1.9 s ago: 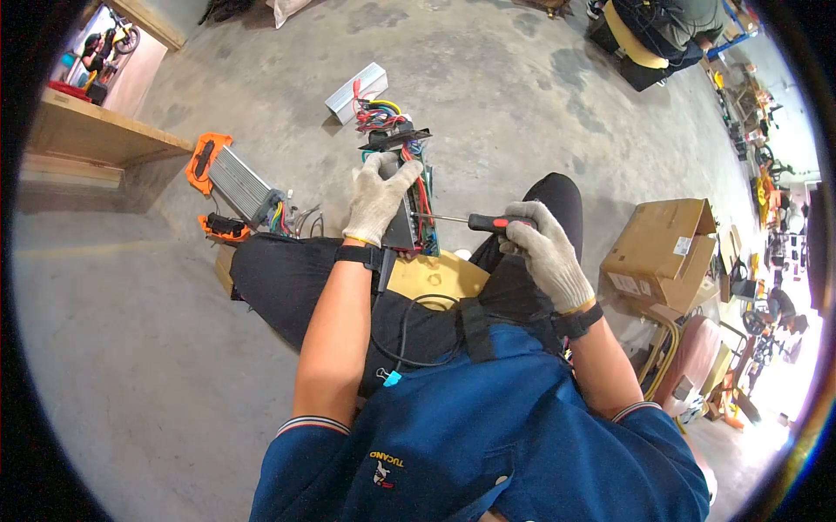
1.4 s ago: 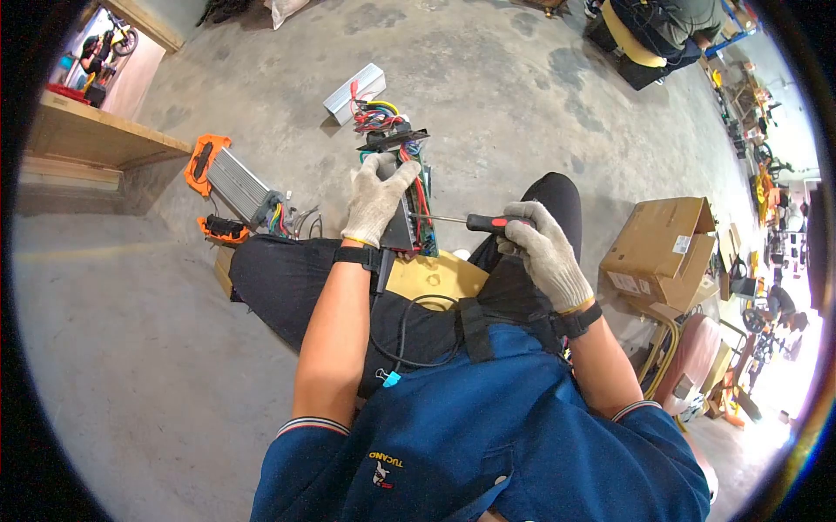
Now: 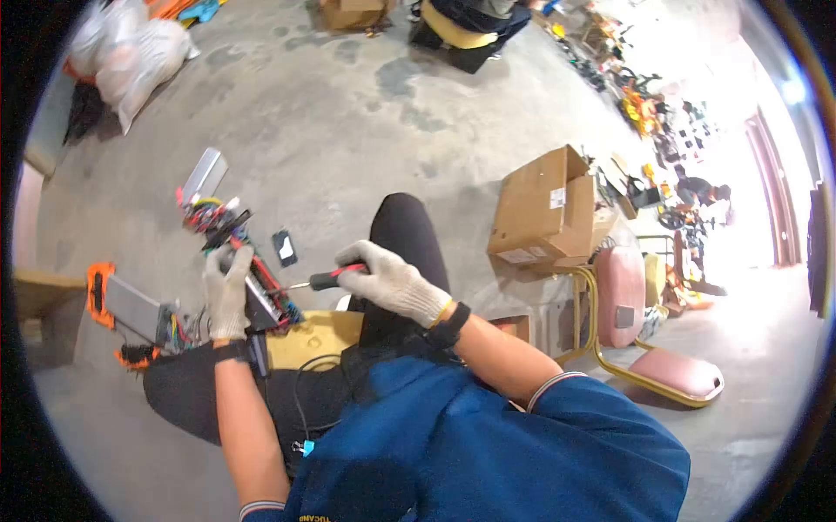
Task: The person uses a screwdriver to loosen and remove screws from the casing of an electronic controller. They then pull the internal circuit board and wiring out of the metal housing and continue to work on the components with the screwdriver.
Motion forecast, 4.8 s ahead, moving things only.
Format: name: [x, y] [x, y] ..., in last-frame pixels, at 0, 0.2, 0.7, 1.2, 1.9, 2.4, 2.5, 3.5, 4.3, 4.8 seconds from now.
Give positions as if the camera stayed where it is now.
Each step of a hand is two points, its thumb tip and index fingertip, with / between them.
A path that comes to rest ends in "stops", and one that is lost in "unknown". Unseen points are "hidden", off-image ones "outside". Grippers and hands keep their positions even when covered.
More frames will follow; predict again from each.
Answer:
screwdriver with black and red handle: [319, 281] [318, 281] [317, 280] [315, 275] [319, 275] [324, 245] [322, 248] [317, 242] [318, 245] [329, 233]
right hand: [342, 277]/[345, 264] [334, 274]/[342, 267] [339, 272]/[341, 269] [343, 258]/[338, 252] [349, 267]/[344, 256] [357, 239]/[353, 230] [354, 240]/[350, 233] [351, 243]/[346, 226] [352, 253]/[346, 233] [364, 230]/[360, 222]

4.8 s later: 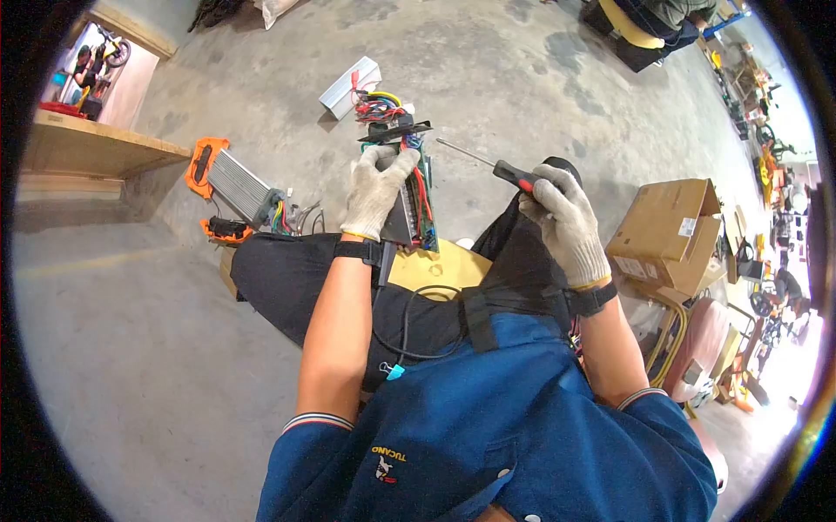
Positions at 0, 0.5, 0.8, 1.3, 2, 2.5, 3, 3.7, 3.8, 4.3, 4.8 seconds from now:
screwdriver with black and red handle: [503, 170] [524, 165] [511, 184] [476, 211] [476, 210] [472, 209] stops
right hand: [541, 179]/[534, 171] [555, 173]/[551, 169] [549, 182]/[541, 177] [507, 215]/[505, 201] [507, 195]/[502, 207] [505, 182]/[511, 217] [497, 199]/[504, 194] [501, 200]/[500, 190] [503, 203]/[500, 194] [502, 196]/[502, 184] [504, 193]/[502, 181]

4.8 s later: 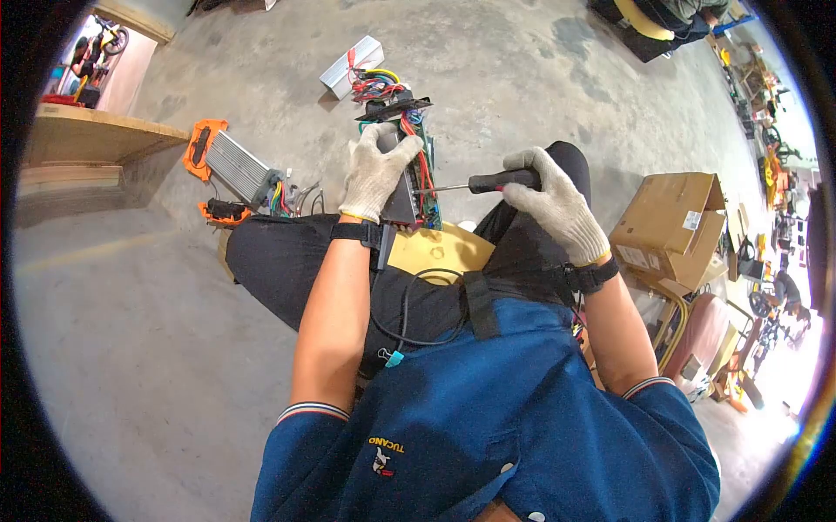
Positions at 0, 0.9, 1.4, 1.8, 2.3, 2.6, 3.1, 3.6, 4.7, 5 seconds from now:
right hand: [510, 175]/[509, 163] [514, 173]/[509, 173] [510, 182]/[509, 172] [510, 181]/[509, 171] [512, 179]/[509, 168] [511, 183]/[505, 171] [510, 181]/[506, 176] [512, 185]/[509, 172] [513, 188]/[504, 182] [514, 188]/[505, 176]

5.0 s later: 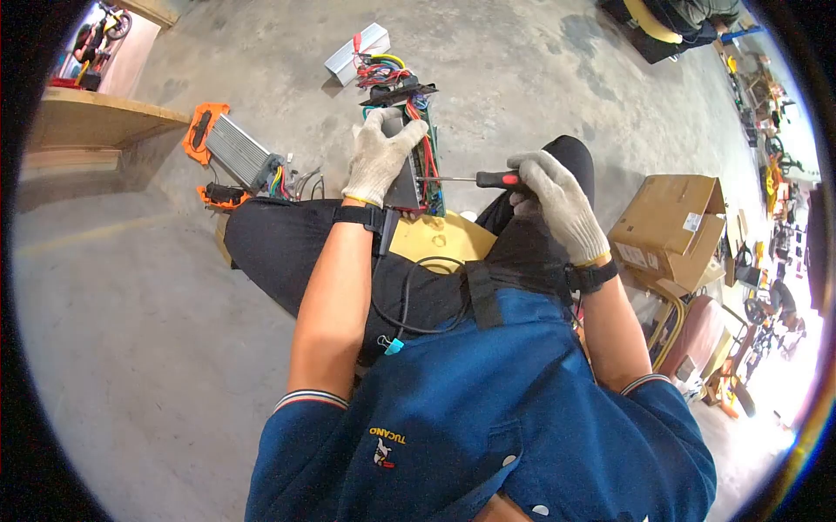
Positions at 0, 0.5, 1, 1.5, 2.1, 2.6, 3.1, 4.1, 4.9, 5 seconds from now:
screwdriver with black and red handle: [485, 179] [485, 179] [486, 179] [486, 180] [486, 181] [486, 180] [520, 149] [505, 142] [505, 147] [507, 149]
right hand: [520, 178]/[511, 166] [519, 176]/[516, 161] [519, 182]/[516, 167] [521, 179]/[514, 168] [521, 179]/[517, 168] [521, 184]/[514, 170] [562, 159]/[553, 148] [548, 148]/[537, 141] [547, 154]/[535, 149] [548, 155]/[536, 149]

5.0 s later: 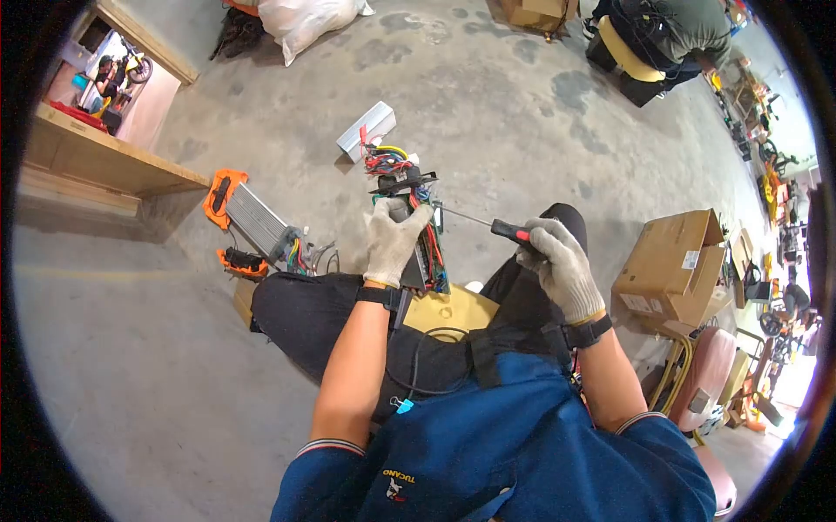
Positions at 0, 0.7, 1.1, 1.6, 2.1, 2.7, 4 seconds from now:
screwdriver with black and red handle: [500, 228] [499, 229] [500, 229] [501, 227] [501, 227] [500, 228] [452, 200]
right hand: [536, 230]/[526, 225] [536, 232]/[526, 227] [537, 232]/[528, 226] [539, 230]/[528, 225] [538, 230]/[529, 225] [536, 232]/[527, 226] [440, 215]/[442, 204]

